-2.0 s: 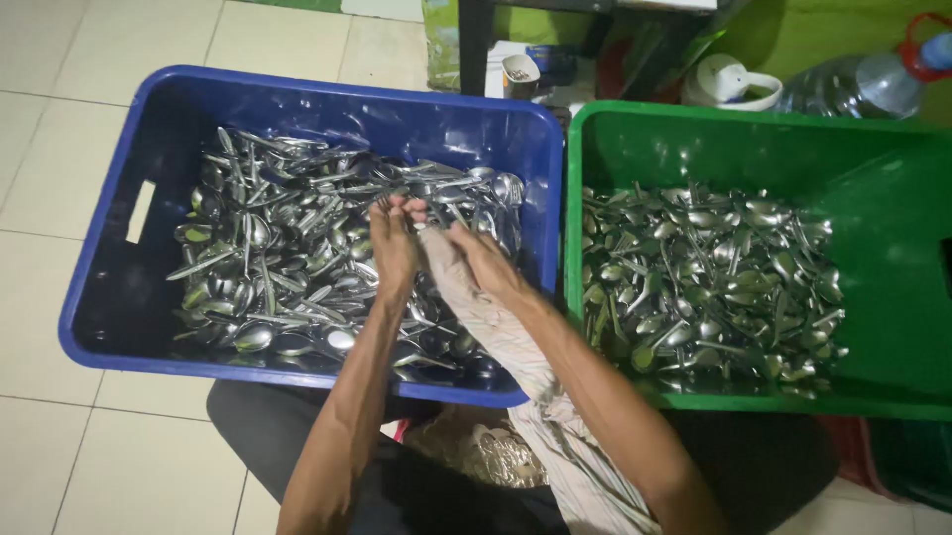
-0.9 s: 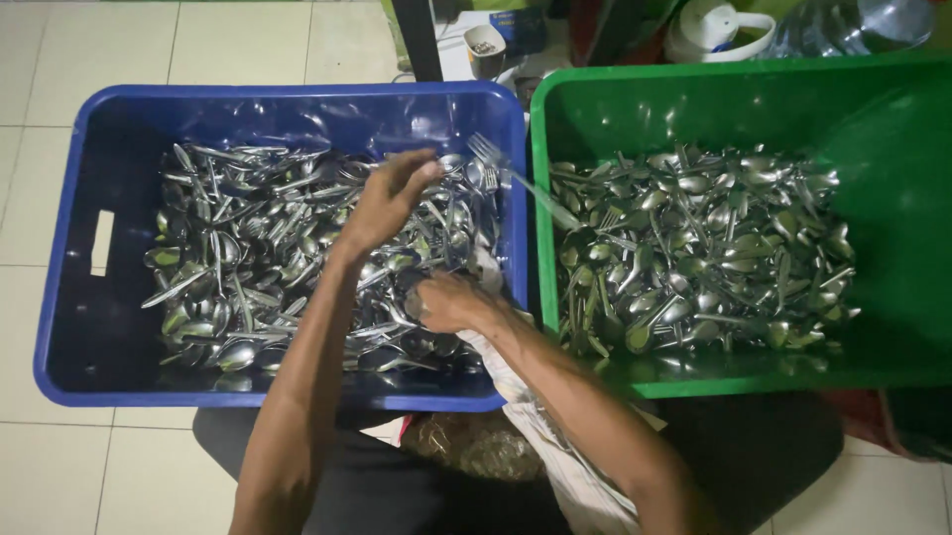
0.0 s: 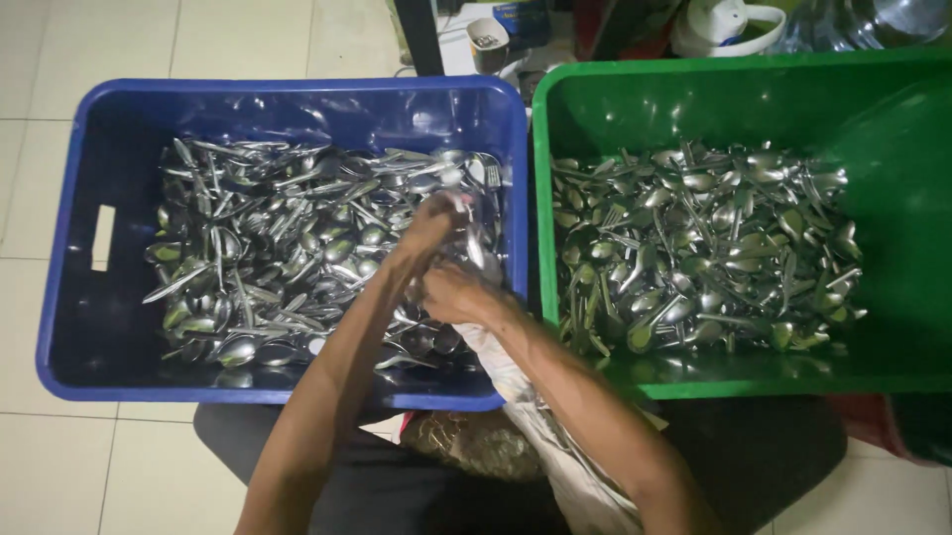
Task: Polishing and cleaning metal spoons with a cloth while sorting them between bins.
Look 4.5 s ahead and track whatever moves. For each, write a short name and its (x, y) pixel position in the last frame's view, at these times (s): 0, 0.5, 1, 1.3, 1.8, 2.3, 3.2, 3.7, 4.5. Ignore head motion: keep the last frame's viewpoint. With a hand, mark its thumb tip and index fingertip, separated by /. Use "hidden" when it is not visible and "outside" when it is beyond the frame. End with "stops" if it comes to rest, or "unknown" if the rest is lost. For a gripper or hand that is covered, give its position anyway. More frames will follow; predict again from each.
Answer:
pale striped cloth: (518, 389) (522, 400) (512, 389) (513, 388) (516, 393) (506, 384) (511, 375) (507, 370) (516, 373)
metal spoon: hidden (414, 267) (416, 261) (337, 222) hidden hidden hidden hidden hidden
metal spoon: hidden hidden hidden hidden hidden hidden (403, 279) (381, 270) (390, 278)
left hand: (466, 214)/(472, 205) (412, 278)/(423, 291) (438, 291)/(413, 281) (289, 167)/(306, 180) (424, 200)/(406, 198) (373, 217)/(369, 222) (415, 279)/(385, 275) (382, 261)/(390, 264) (346, 261)/(385, 274)
right hand: (423, 309)/(432, 300) (414, 240)/(406, 227) (412, 253)/(421, 262) (406, 270)/(412, 301) (438, 303)/(442, 300) (427, 300)/(432, 286) (415, 246)/(431, 232) (440, 242)/(422, 228) (445, 245)/(454, 228)

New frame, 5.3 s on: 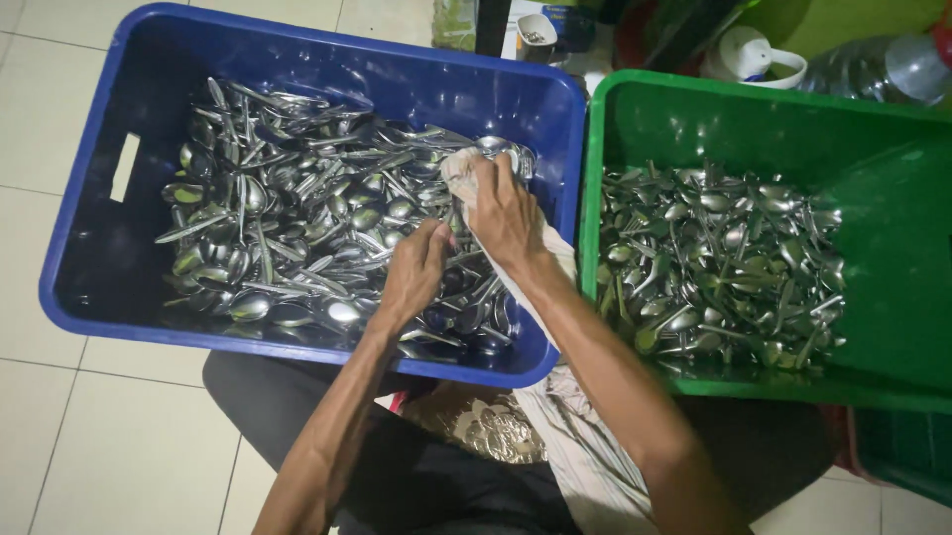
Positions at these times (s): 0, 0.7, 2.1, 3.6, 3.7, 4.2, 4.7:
pale striped cloth: (553, 372) (537, 328) (534, 327) (547, 347) (550, 353) (537, 356) (537, 360)
metal spoon: (454, 220) (466, 203) (476, 178) (401, 216) (387, 220) (432, 216) (432, 181)
left hand: (444, 229)/(455, 249) (449, 237)/(460, 257) (439, 199)/(451, 220) (357, 167)/(374, 160) (332, 164)/(353, 157) (413, 156)/(440, 179) (429, 189)/(445, 196)
right hand: (480, 193)/(471, 167) (502, 162)/(485, 169) (466, 170)/(477, 184) (437, 243)/(419, 223) (443, 251)/(428, 233) (439, 229)/(439, 243) (452, 239)/(448, 245)

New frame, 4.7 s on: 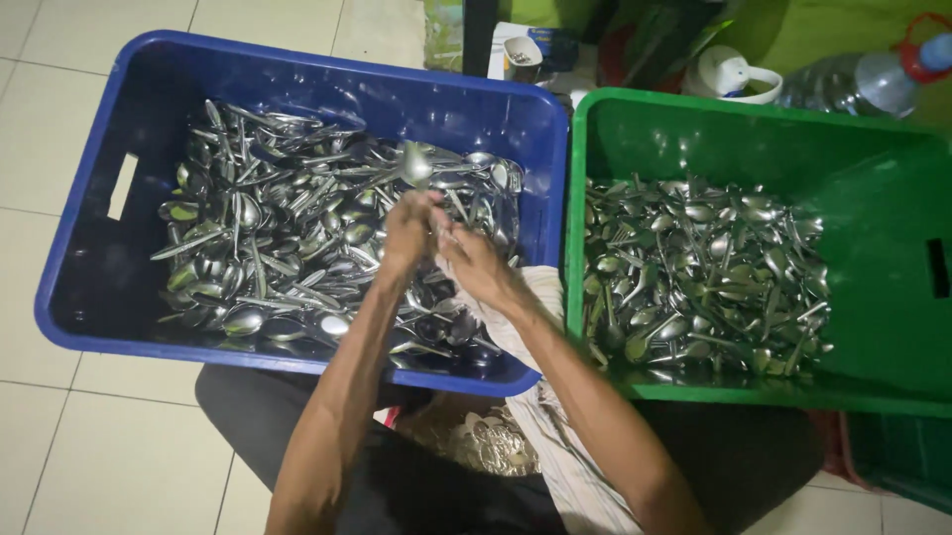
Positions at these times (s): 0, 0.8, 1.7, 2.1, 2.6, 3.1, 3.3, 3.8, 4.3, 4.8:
pale striped cloth: (533, 364) (549, 386) (529, 362) (523, 371) (531, 388) (531, 385) (531, 386) (536, 382) (536, 370) (544, 425)
metal spoon: (424, 190) (432, 214) (453, 246) (442, 255) (411, 240) (397, 203) (396, 204) (433, 253) (451, 240) (341, 186)
left hand: (422, 198)/(438, 205) (432, 223)/(436, 227) (440, 194)/(452, 186) (403, 194)/(435, 190) (388, 191)/(402, 179) (405, 197)/(433, 199) (402, 199)/(417, 196) (440, 222)/(449, 238) (444, 218)/(445, 194) (339, 190)/(361, 184)
right hand: (446, 247)/(442, 252) (453, 187)/(452, 174) (456, 208)/(449, 216) (467, 213)/(471, 198) (425, 273)/(437, 262) (427, 263)/(440, 269) (434, 258)/(445, 260) (461, 215)/(452, 194) (492, 196)/(490, 176) (449, 286)/(445, 281)

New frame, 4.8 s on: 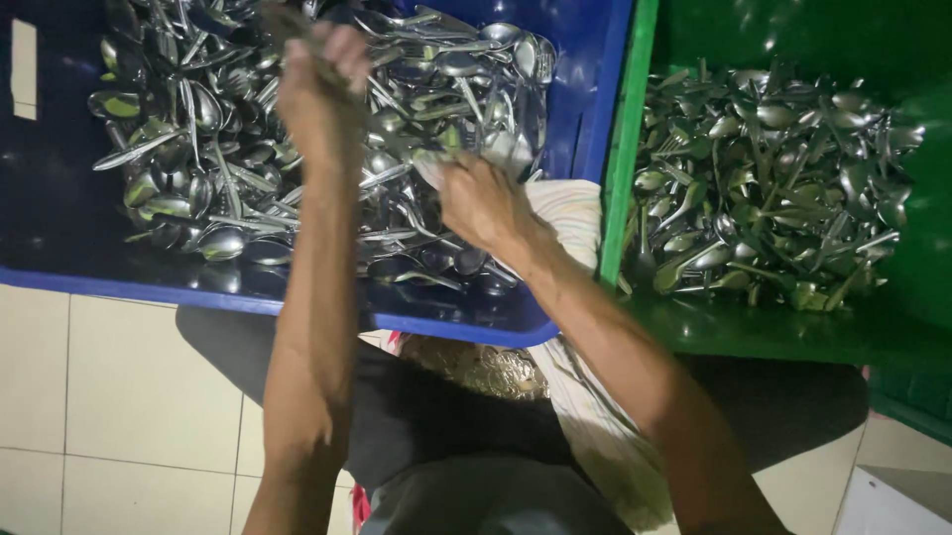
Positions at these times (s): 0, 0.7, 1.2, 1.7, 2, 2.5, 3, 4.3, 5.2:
pale striped cloth: (562, 354) (558, 338) (558, 322) (556, 311) (554, 295) (548, 285) (547, 283) stops
metal spoon: (305, 45) (437, 145) (432, 122) (435, 113) (433, 135) (479, 71) (439, 77) (434, 76) (464, 86)
left hand: (304, 53)/(334, 41) (426, 159)/(413, 160) (385, 114)/(388, 123) (385, 100)/(389, 107) (401, 90)/(398, 92) (494, 185)/(481, 188) (465, 94)/(469, 106) (425, 91)/(451, 111) (439, 107)/(462, 135)
right hand: (458, 191)/(453, 184) (467, 166)/(466, 155) (481, 117)/(482, 100) (503, 116)/(506, 93) (454, 149)/(452, 146) (484, 95)/(490, 100) (460, 111)/(466, 104) (511, 82)/(512, 53) (487, 94)/(483, 87)

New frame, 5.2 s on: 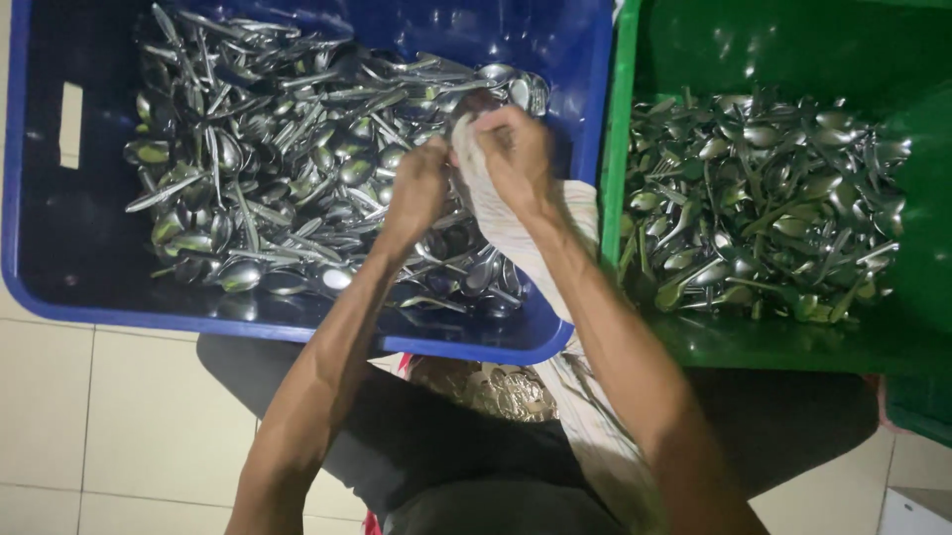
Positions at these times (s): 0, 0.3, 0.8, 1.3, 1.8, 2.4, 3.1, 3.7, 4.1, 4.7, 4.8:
pale striped cloth: (550, 297) (553, 295) (547, 293) (550, 290) (548, 291) (548, 301) (552, 306) (567, 334) (566, 321) (559, 309) (547, 304)
metal spoon: (463, 123) (455, 135) (460, 126) (486, 116) (461, 123) (419, 129) (417, 139) (430, 108) (432, 86) (491, 27) (451, 61)
left hand: (439, 142)/(461, 166) (434, 139)/(460, 161) (457, 143)/(464, 141) (491, 179)/(485, 151) (458, 97)/(482, 107) (381, 63)/(442, 78) (369, 82)/(402, 98) (432, 100)/(435, 104) (357, 59)/(409, 73) (486, 124)/(505, 142) (465, 91)/(446, 67)
right hand: (483, 130)/(479, 123) (491, 119)/(493, 101) (492, 115)/(490, 102) (485, 121)/(493, 117) (455, 140)/(444, 139) (460, 139)/(455, 124) (438, 183)/(441, 168) (450, 120)/(440, 85) (471, 119)/(481, 108) (515, 89)/(514, 76) (489, 108)/(491, 90)

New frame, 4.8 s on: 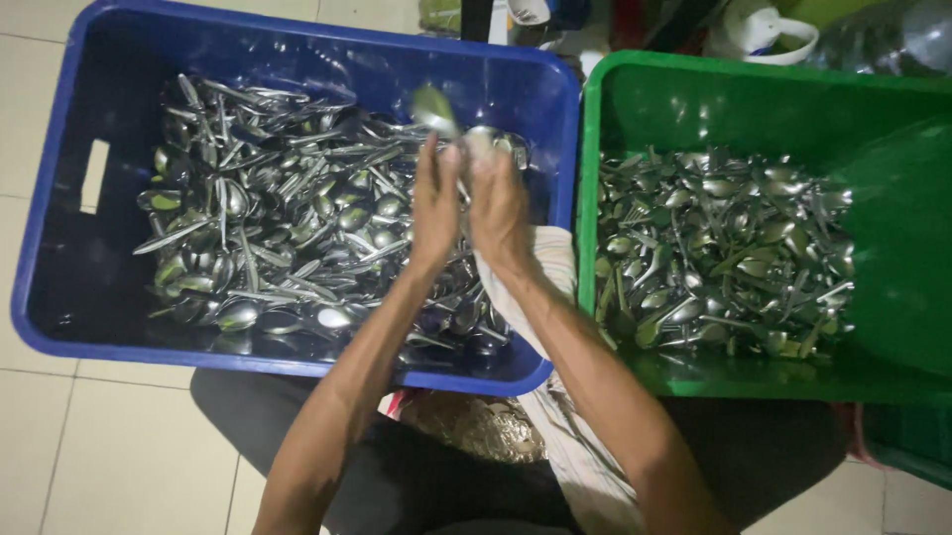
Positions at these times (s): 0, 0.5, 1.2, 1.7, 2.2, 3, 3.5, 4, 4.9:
pale striped cloth: (535, 339) (542, 347) (537, 330) (539, 342) (524, 323) (539, 347) (528, 357) (519, 318) (530, 303)
metal spoon: (443, 131) (466, 140) (462, 175) (436, 168) (427, 182) (426, 187) hidden hidden hidden
left hand: (454, 153)/(439, 136) (440, 157)/(463, 191) (465, 150)/(472, 144) (414, 134)/(457, 134) (395, 134)/(429, 146) (393, 130)/(423, 146) (482, 141)/(483, 103) (446, 203)/(450, 202) (317, 203)/(316, 205)
right hand: (476, 167)/(478, 153) (451, 165)/(445, 141) (467, 169)/(470, 172) (442, 192)/(437, 183) (447, 191)/(444, 191) (431, 225)/(423, 225) (449, 251)/(465, 256) (474, 166)/(474, 159) (514, 146)/(548, 130)

